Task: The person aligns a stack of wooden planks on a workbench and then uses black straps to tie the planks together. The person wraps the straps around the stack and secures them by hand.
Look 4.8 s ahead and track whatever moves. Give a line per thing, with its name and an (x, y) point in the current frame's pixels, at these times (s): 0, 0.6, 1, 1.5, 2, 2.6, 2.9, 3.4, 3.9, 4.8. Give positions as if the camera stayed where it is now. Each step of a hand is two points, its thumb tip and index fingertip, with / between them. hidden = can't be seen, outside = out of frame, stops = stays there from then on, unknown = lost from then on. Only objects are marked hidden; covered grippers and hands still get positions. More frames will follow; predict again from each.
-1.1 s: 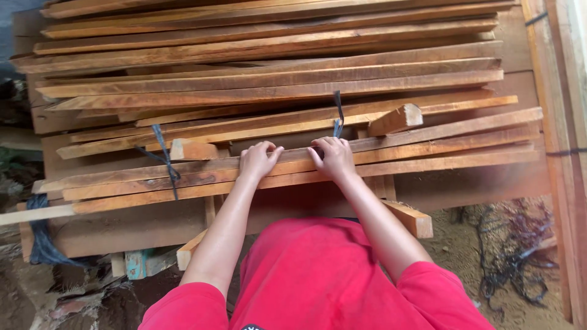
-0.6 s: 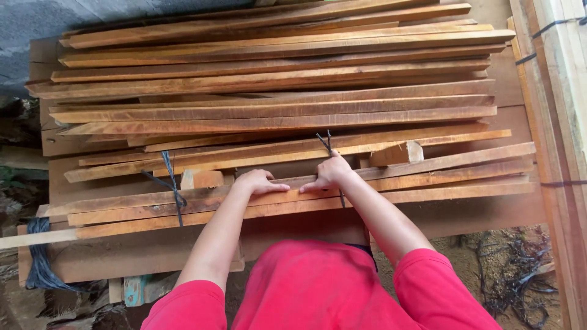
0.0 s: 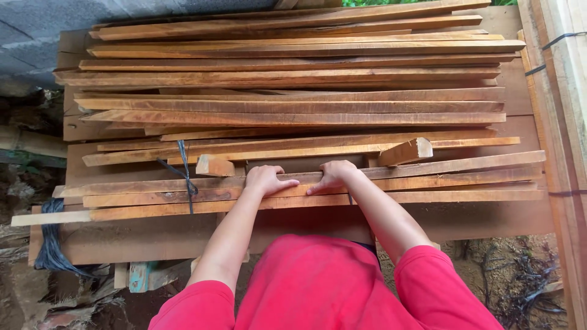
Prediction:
strap-tied bundle of wooden planks: (298, 190) (297, 197) (297, 199) (300, 207) (300, 206) (294, 210) (294, 208) (299, 211) (297, 204) (288, 207)
left hand: (296, 184)/(282, 176) (292, 206)/(280, 178) (279, 213)/(279, 186) (285, 222)/(280, 193) (285, 222)/(281, 193) (285, 226)/(283, 197) (285, 224)/(283, 195) (293, 216)/(300, 231) (273, 194)/(298, 207) (253, 209)/(268, 212)
right hand: (307, 196)/(324, 179) (310, 210)/(323, 178) (316, 216)/(324, 185) (318, 226)/(322, 195) (318, 223)/(324, 195) (317, 226)/(322, 197) (316, 230)/(322, 197) (291, 210)/(311, 196) (295, 200)/(309, 198) (310, 221)/(307, 194)

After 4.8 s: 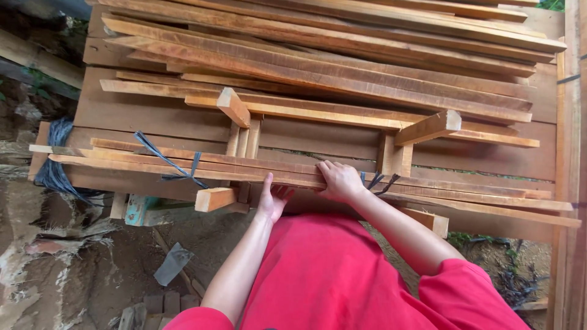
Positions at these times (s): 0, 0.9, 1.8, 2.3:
left hand: (268, 169)/(279, 179) (251, 170)/(256, 172) (252, 171)/(259, 173) (251, 167)/(260, 171)
right hand: (320, 194)/(321, 167) (328, 196)/(334, 166) (334, 162)/(347, 142) (322, 198)/(335, 165)

